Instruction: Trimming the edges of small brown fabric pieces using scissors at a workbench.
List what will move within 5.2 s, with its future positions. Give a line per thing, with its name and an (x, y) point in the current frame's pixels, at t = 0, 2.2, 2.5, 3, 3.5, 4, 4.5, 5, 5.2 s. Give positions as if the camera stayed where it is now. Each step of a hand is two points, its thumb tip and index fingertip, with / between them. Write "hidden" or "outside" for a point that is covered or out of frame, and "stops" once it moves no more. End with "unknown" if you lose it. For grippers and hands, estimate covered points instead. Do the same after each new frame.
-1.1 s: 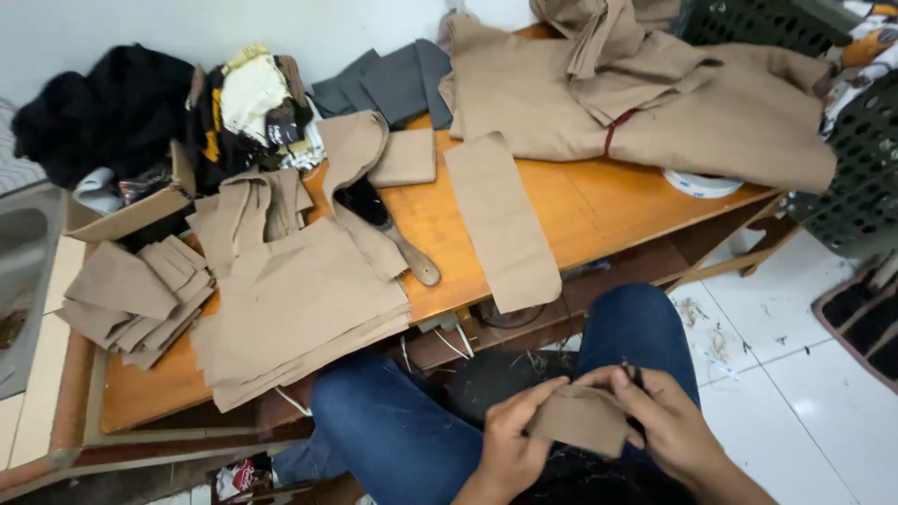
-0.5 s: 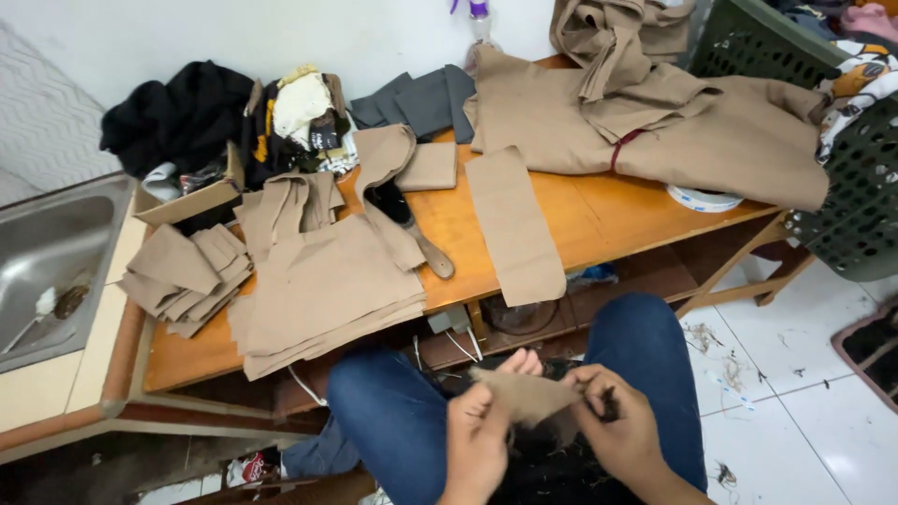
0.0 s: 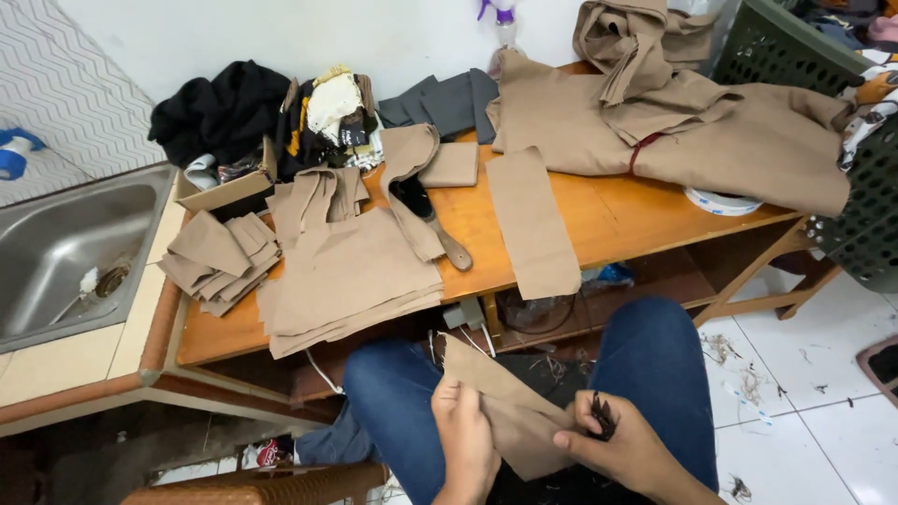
small brown fabric piece: (511, 410) (570, 423) (568, 418) (527, 399) (503, 397) (514, 402) (507, 400) (512, 404) (518, 402)
black thread snips: (602, 417) (664, 428) (656, 417) (644, 431) (651, 435) (664, 436) (614, 476) stops
left hand: (477, 381)/(496, 369) (556, 458)/(535, 425) (580, 458)/(586, 413) (524, 408)/(512, 369) (553, 416)/(543, 373) (569, 433)/(569, 398) (566, 429)/(554, 390) (575, 434)/(569, 401) (579, 436)/(582, 414)
right hand: (553, 431)/(598, 431) (618, 419)/(655, 441) (610, 413)/(649, 436) (588, 431)/(628, 449) (591, 439)/(627, 454) (607, 437)/(646, 451) (615, 435)/(586, 476) (614, 434)/(602, 483) (615, 435)/(608, 485)

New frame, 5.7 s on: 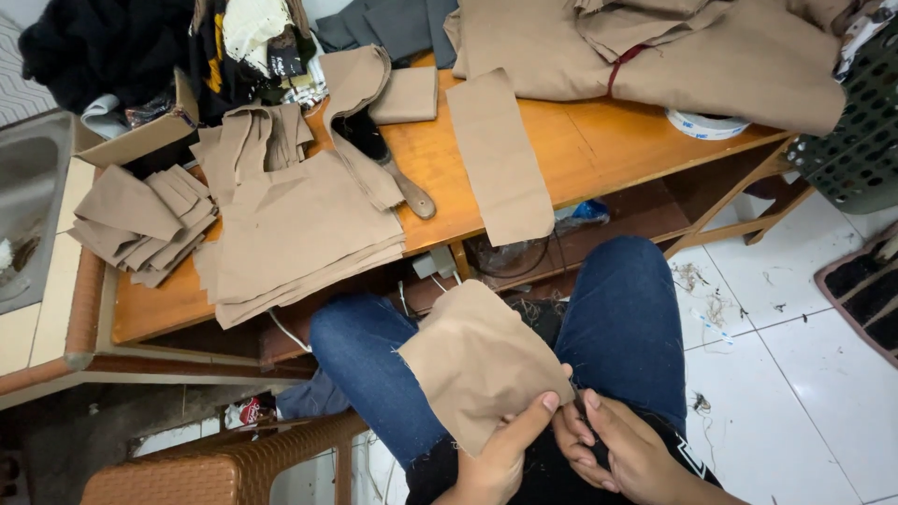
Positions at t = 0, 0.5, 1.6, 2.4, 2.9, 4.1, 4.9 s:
small brown fabric piece: (484, 365) (486, 363) (497, 370) (501, 370) (509, 371) stops
left hand: (553, 395)/(554, 369) (555, 394)/(555, 368) (564, 403)/(567, 391) (545, 393)/(546, 374) (555, 397)/(562, 384) (555, 399)/(565, 394) (553, 400)/(557, 390)

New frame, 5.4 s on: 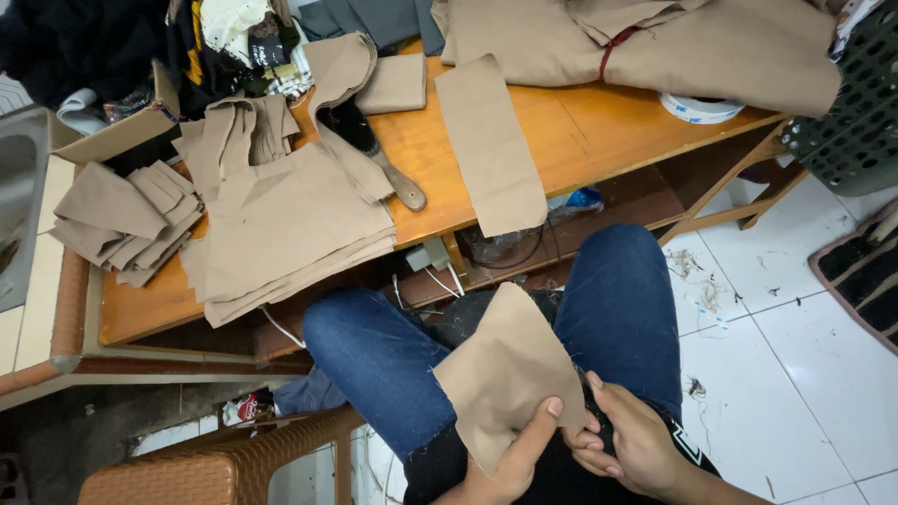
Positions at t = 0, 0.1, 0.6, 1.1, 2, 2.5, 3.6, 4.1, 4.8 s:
small brown fabric piece: (508, 373) (508, 374) (508, 377) (510, 378) (505, 380) (507, 369) (526, 431) (501, 415) (537, 425)
black thread snips: (595, 410) (594, 408) (593, 408) (590, 408) (591, 400) (609, 401) (654, 481) (628, 480) (632, 485)
left hand: (554, 399)/(566, 395) (554, 401)/(560, 388) (554, 404)/(560, 389) (552, 406)/(556, 391) (555, 405)/(573, 402) (455, 415)/(501, 368) (607, 502)/(585, 408) (562, 459)/(511, 386) (588, 467)/(532, 386)
right hand: (594, 374)/(590, 428) (594, 373)/(590, 430) (592, 373)/(589, 429) (591, 370)/(589, 429) (594, 368)/(591, 427) (575, 401)/(582, 415) (619, 485)/(628, 501) (625, 461)/(589, 463) (623, 453)/(593, 497)

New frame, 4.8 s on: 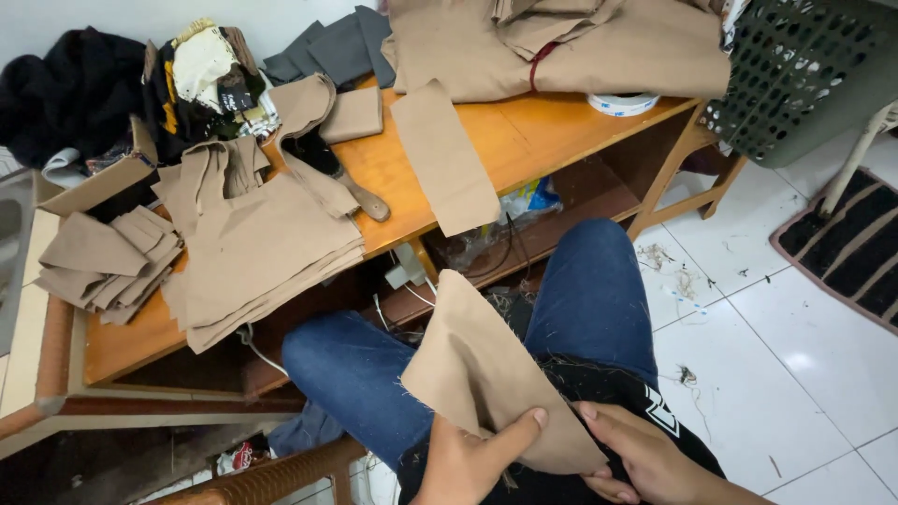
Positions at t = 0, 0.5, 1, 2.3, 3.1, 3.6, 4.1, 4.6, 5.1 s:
small brown fabric piece: (494, 382) (498, 380) (503, 380) (502, 381) (507, 383) (515, 387) (518, 386) stops
black thread snips: (592, 431) (591, 430) (586, 418) (580, 408) (579, 404) stops
left hand: (540, 408)/(490, 350) (540, 407)/(501, 355) (545, 408)/(513, 363) (544, 406)/(519, 366) (558, 414)/(554, 374) (563, 419)/(558, 377) (564, 416)/(558, 377) (566, 418)/(559, 375) (569, 420)/(565, 378)
right hand: (580, 403)/(559, 450) (581, 403)/(576, 453) (583, 395)/(602, 468) (580, 397)/(594, 463) (587, 392)/(585, 465) (584, 391)/(590, 463) (583, 392)/(592, 461) (587, 388)/(585, 428) (585, 385)/(577, 423)

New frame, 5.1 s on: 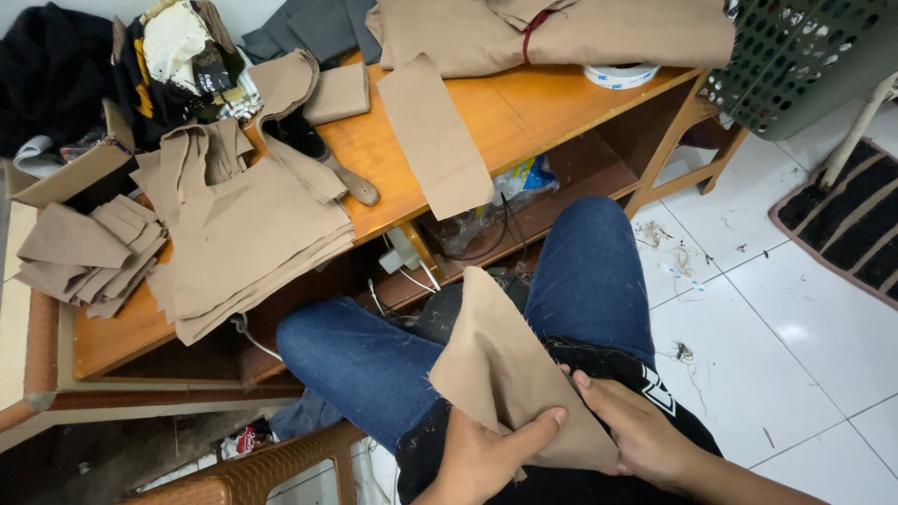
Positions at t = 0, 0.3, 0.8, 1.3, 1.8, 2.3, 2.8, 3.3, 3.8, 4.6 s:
left hand: (561, 409)/(557, 366) (560, 409)/(555, 364) (562, 408)/(556, 362) (564, 409)/(557, 360) (562, 410)/(557, 363) (565, 410)/(560, 364) (572, 415)/(558, 358) (545, 387)/(556, 351) (556, 393)/(553, 348) (557, 399)/(555, 357)
right hand: (579, 370)/(571, 407) (576, 369)/(569, 423) (577, 367)/(564, 414) (579, 366)/(558, 390) (578, 366)/(553, 398) (576, 368)/(543, 408) (579, 366)/(553, 377) (578, 364)/(549, 401) (579, 361)/(548, 406) (574, 361)/(568, 421)

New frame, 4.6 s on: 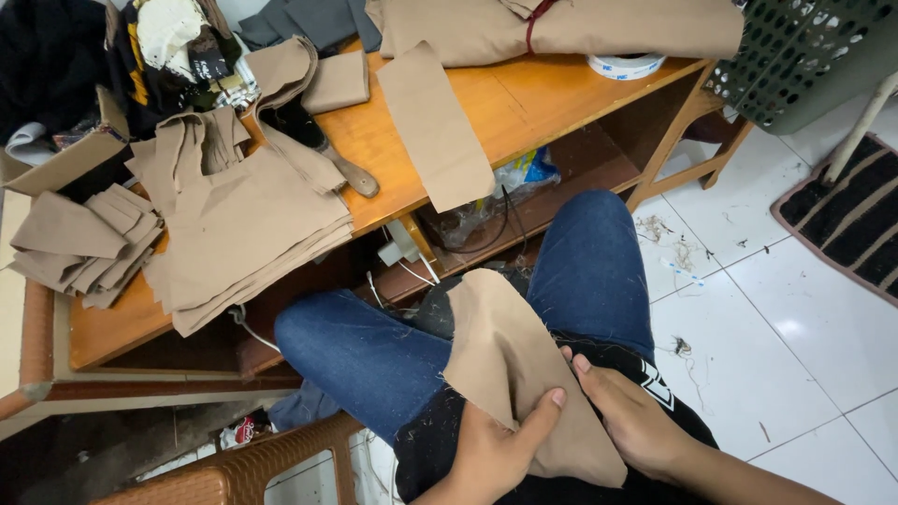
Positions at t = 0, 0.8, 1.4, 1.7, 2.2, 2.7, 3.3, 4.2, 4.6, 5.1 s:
small brown fabric piece: (526, 379) (529, 380) (536, 383) (537, 385) (538, 387) (542, 388) (542, 389) (544, 389) stops
left hand: (558, 393)/(557, 351) (561, 394)/(559, 350) (568, 396)/(562, 347) (568, 400)/(562, 349) (569, 403)/(557, 344) (573, 408)/(556, 345) stops
right hand: (575, 355)/(568, 415) (577, 357)/(553, 410) (583, 351)/(544, 369) (578, 351)/(541, 390) (579, 351)/(548, 397) (587, 347)/(565, 388) (589, 344)/(564, 382) (588, 342)/(550, 382) (589, 341)/(551, 376) (587, 339)/(540, 372)

